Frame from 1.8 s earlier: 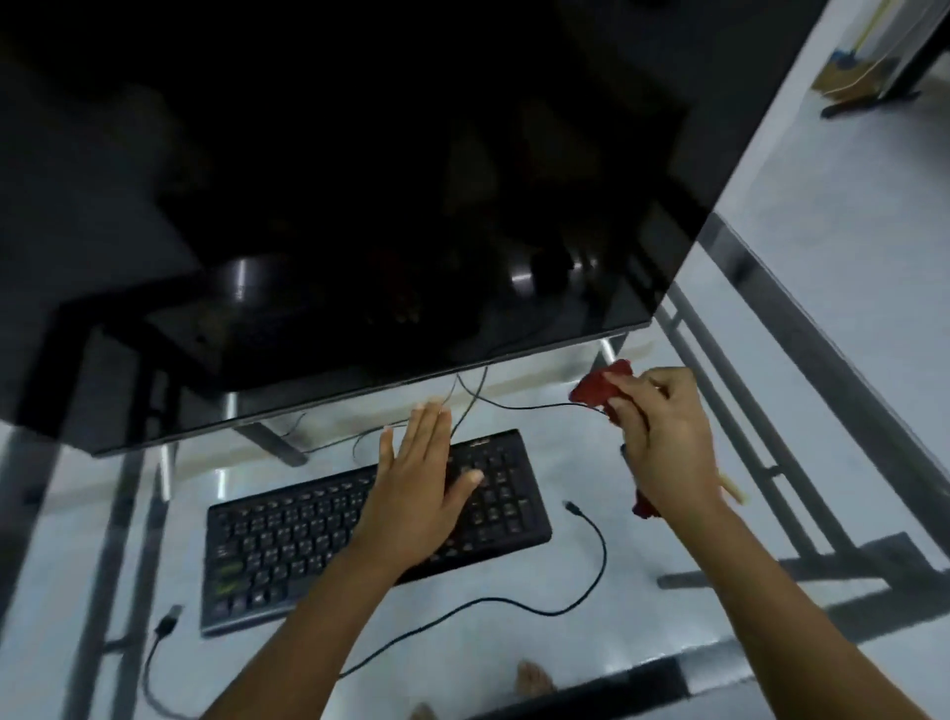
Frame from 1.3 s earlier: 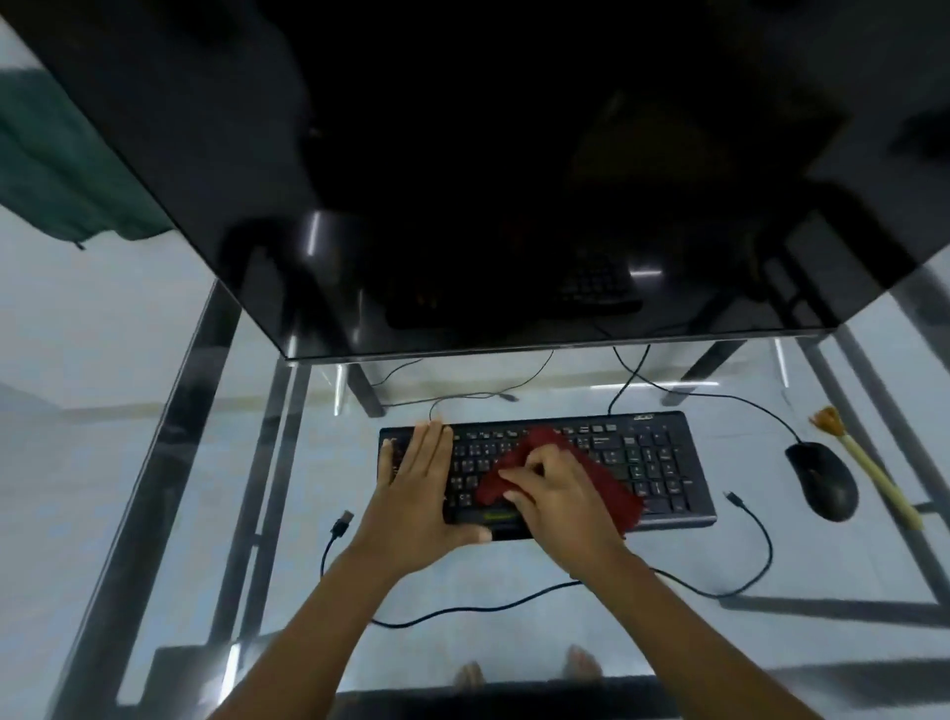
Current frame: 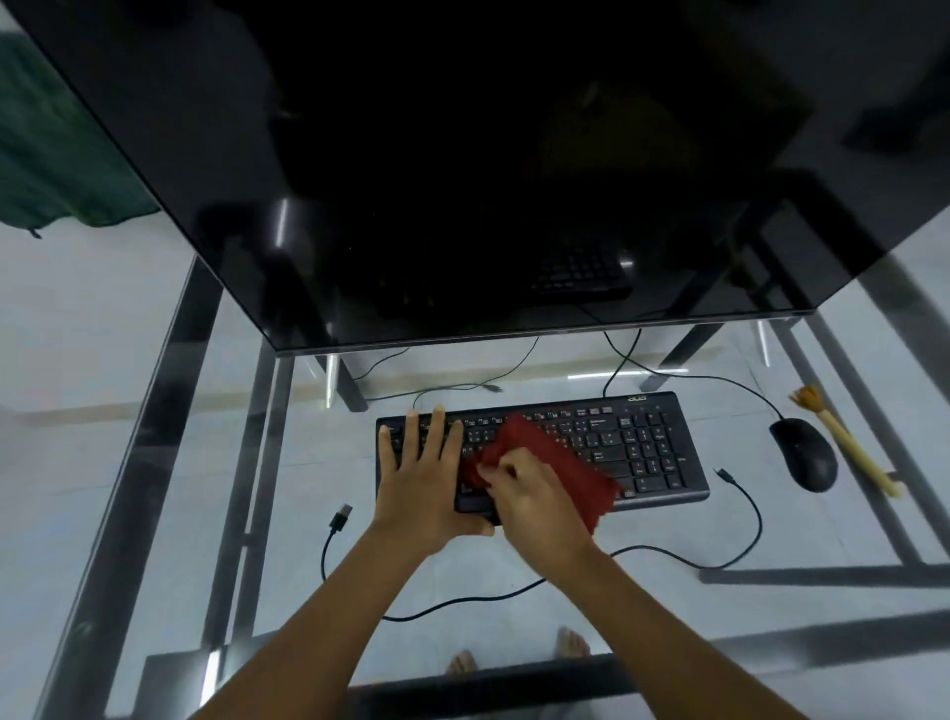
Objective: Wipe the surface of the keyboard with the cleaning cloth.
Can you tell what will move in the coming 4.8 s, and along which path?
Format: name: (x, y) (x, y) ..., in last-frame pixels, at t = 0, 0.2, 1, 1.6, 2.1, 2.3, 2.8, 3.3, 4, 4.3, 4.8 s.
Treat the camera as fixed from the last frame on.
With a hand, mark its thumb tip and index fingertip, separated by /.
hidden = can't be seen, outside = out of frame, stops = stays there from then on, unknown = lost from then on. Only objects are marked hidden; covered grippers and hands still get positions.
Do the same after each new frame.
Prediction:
red cleaning cloth: (546, 468) (597, 460) (686, 461) (669, 438) (648, 426) (676, 424) (664, 436) (652, 464) (671, 456) (645, 450) (672, 432)
left hand: (498, 519)/(455, 411) (497, 518)/(454, 412) (608, 510)/(569, 408) (603, 505)/(541, 397) stops
right hand: (493, 479)/(485, 484) (590, 436)/(576, 424) (639, 449)/(628, 434) (659, 408)/(644, 398) (587, 428)/(580, 407) (642, 411)/(640, 388) (613, 440)/(619, 406) (602, 492)/(603, 483) (641, 464)/(625, 449) (607, 456)/(600, 436) (649, 402)/(648, 390)

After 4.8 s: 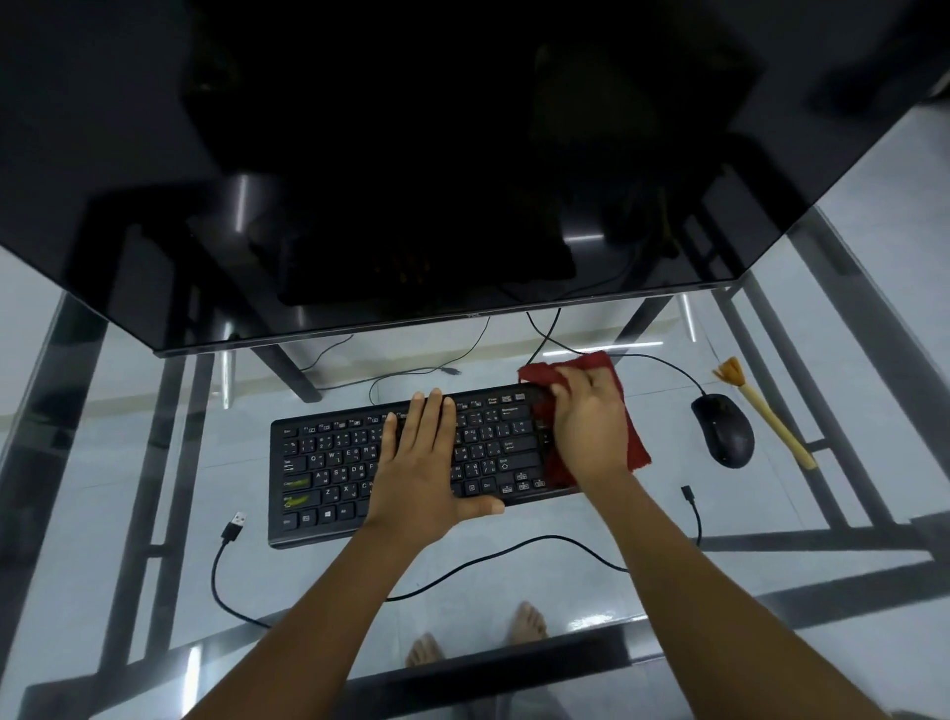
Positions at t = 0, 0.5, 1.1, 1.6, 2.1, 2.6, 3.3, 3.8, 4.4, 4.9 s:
red cleaning cloth: (588, 416) (572, 444) (579, 440) (558, 435) (492, 426) (450, 445) (415, 463) (350, 483) (356, 463) (339, 461)
left hand: (510, 499)/(446, 392) (509, 500)/(444, 394) (509, 499)/(445, 392) (445, 499)/(393, 389) (409, 516)/(366, 399) (406, 515)/(359, 398) (305, 550)/(263, 417) (303, 549)/(262, 418) (304, 549)/(262, 418) (305, 546)/(255, 414)
right hand: (564, 386)/(564, 372) (531, 450)/(523, 431) (549, 432)/(539, 413) (523, 418)/(517, 398) (454, 417)/(451, 394) (400, 446)/(397, 427) (382, 495)/(364, 468) (320, 515)/(300, 492) (315, 491)/(296, 465) (301, 475)/(267, 462)

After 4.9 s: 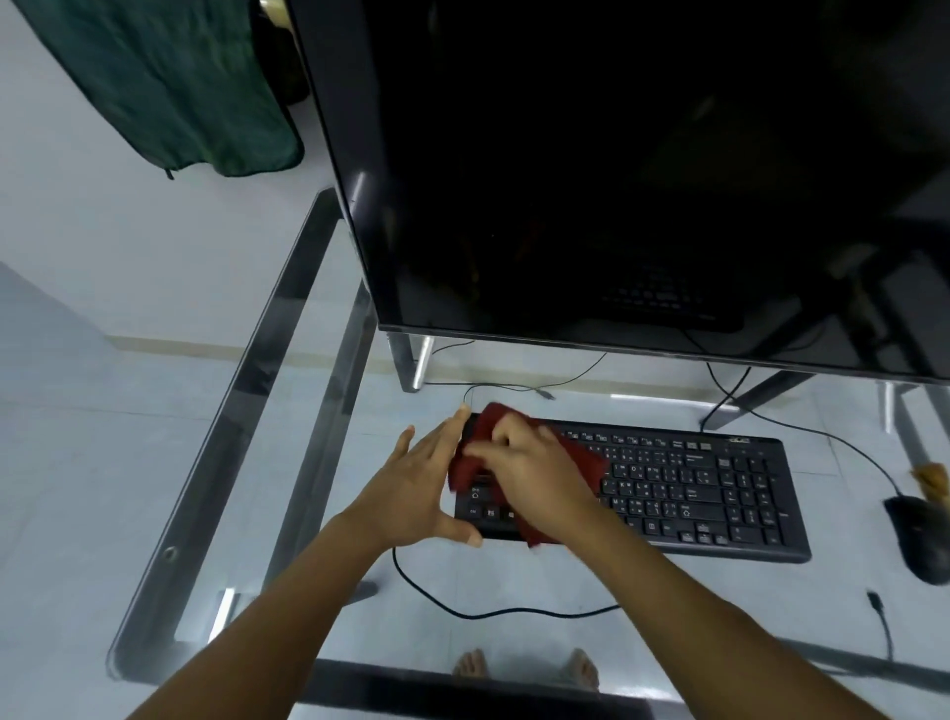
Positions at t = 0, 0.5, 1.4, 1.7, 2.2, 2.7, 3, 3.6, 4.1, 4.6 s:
red cleaning cloth: (528, 466) (571, 456) (519, 488) (560, 487) (534, 497) (531, 488) (540, 468) (579, 449) (534, 478) (573, 496)
right hand: (490, 469)/(463, 449) (529, 438)/(523, 417) (469, 528)/(454, 508) (519, 534)/(494, 510) (492, 546)/(470, 535) (486, 524)/(467, 505) (488, 474)/(479, 450) (539, 423)/(532, 403) (495, 493)/(469, 469) (535, 515)/(517, 497)

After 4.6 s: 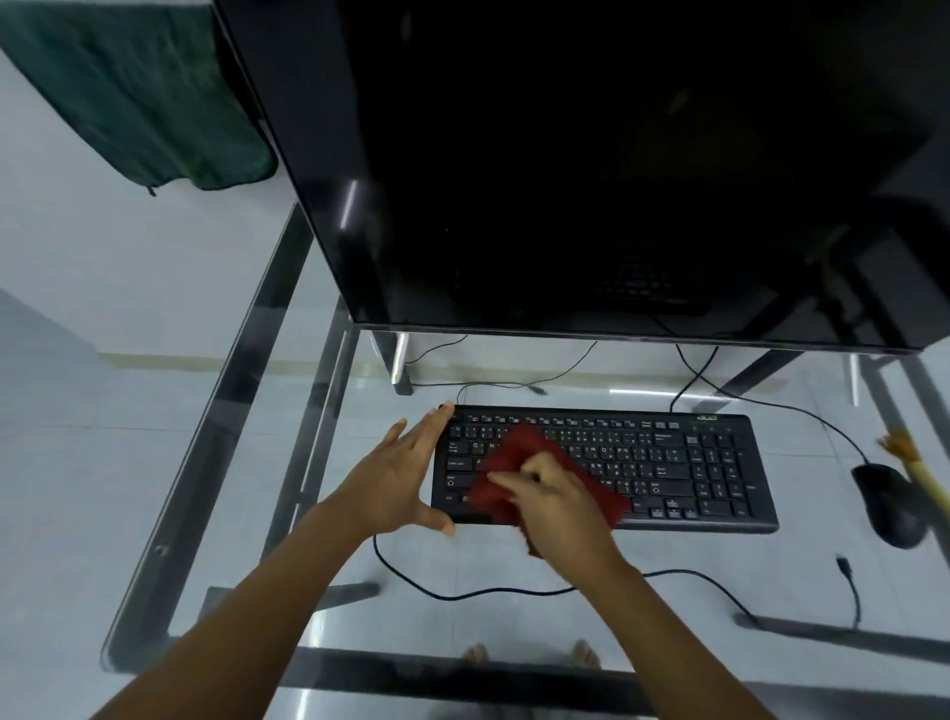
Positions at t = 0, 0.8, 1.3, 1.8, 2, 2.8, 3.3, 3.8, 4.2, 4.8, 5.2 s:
red cleaning cloth: (545, 478) (576, 457) (599, 477) (678, 458) (648, 454) (712, 491) (747, 476) (740, 461) (701, 469) (640, 474) (611, 468)
left hand: (464, 526)/(451, 398) (494, 508)/(466, 392) (576, 532)/(548, 415) (620, 507)/(580, 410) (619, 510)/(580, 406) (677, 523)/(631, 411) (676, 523)/(631, 412) (676, 529)/(632, 412) (660, 527)/(629, 411) (536, 515)/(500, 397) (537, 515)/(499, 398)
right hand: (509, 497)/(492, 481) (568, 426)/(566, 405) (556, 478)/(544, 462) (676, 426)/(667, 405) (602, 459)/(583, 427) (664, 479)/(646, 451) (721, 462)/(716, 446) (718, 476)/(702, 449) (652, 475)/(639, 446) (629, 455)/(618, 424) (599, 442)/(594, 417)

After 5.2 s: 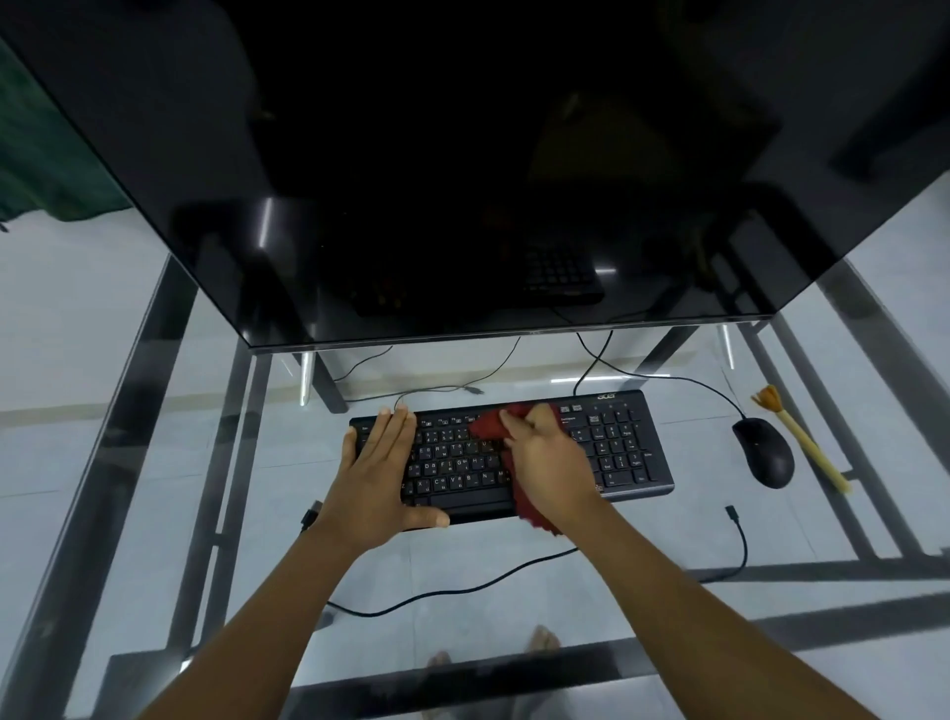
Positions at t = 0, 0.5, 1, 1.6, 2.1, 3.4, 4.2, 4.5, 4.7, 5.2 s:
red cleaning cloth: (522, 457) (485, 443) (491, 439) (464, 485) (434, 470) (437, 476) (476, 455) (642, 432) (797, 440) (854, 470)
left hand: (453, 515)/(409, 406) (452, 517)/(409, 416) (453, 517)/(409, 412) (446, 536)/(405, 416) (398, 543)/(360, 424) (397, 540)/(360, 426) (437, 432)/(413, 409) (650, 397)/(653, 397) (807, 411)/(811, 400) (858, 450)/(837, 439)
right hand: (508, 435)/(503, 411) (454, 442)/(448, 406) (480, 446)/(464, 406) (438, 515)/(406, 489) (412, 490)/(396, 448) (391, 521)/(383, 469) (502, 424)/(504, 425) (715, 397)/(696, 387) (896, 412)/(878, 405) (920, 423)/(910, 428)

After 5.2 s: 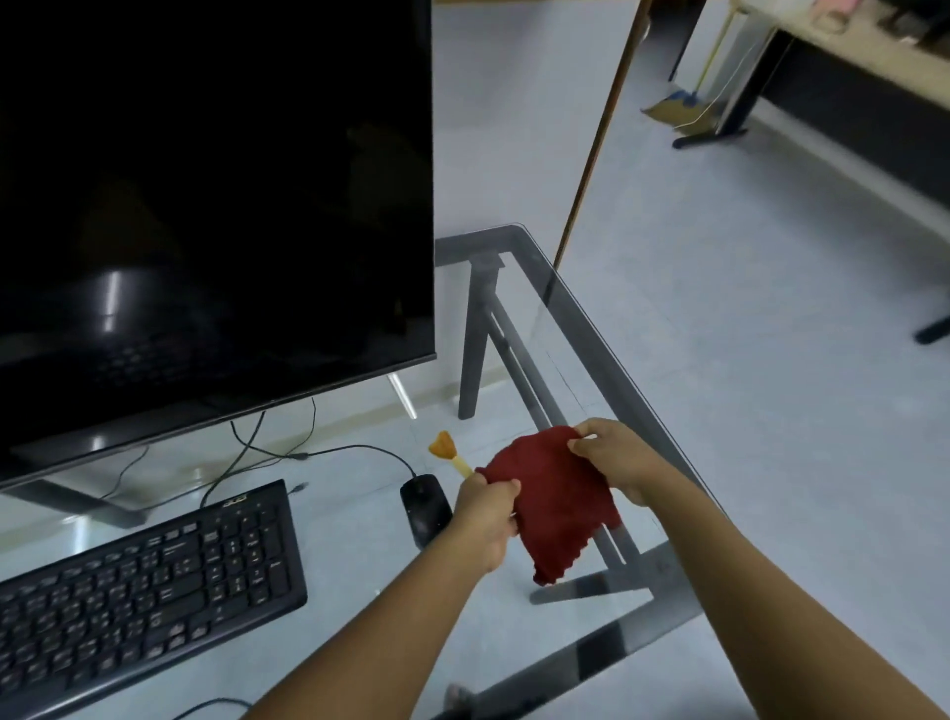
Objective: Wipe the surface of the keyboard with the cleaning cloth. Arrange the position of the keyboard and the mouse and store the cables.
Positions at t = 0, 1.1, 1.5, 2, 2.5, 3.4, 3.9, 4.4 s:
black keyboard: (134, 597) (134, 597) (105, 617) (110, 601) (80, 528) (50, 521) (23, 528) (23, 528)
black wired mouse: (426, 509) (426, 509) (426, 509) (426, 509) (426, 509) (426, 509) (417, 506) (402, 462)
left hand: (517, 487)/(513, 474) (212, 490)/(216, 478) outside outside outside outside (31, 586)/(4, 545) (144, 533)/(136, 494)
right hand: (571, 443)/(566, 449) (267, 469)/(273, 430) (155, 612)/(208, 509) (197, 618)/(239, 506) (175, 535)/(228, 451) (204, 502)/(235, 447) (391, 535)/(405, 491) (402, 492)/(397, 456)

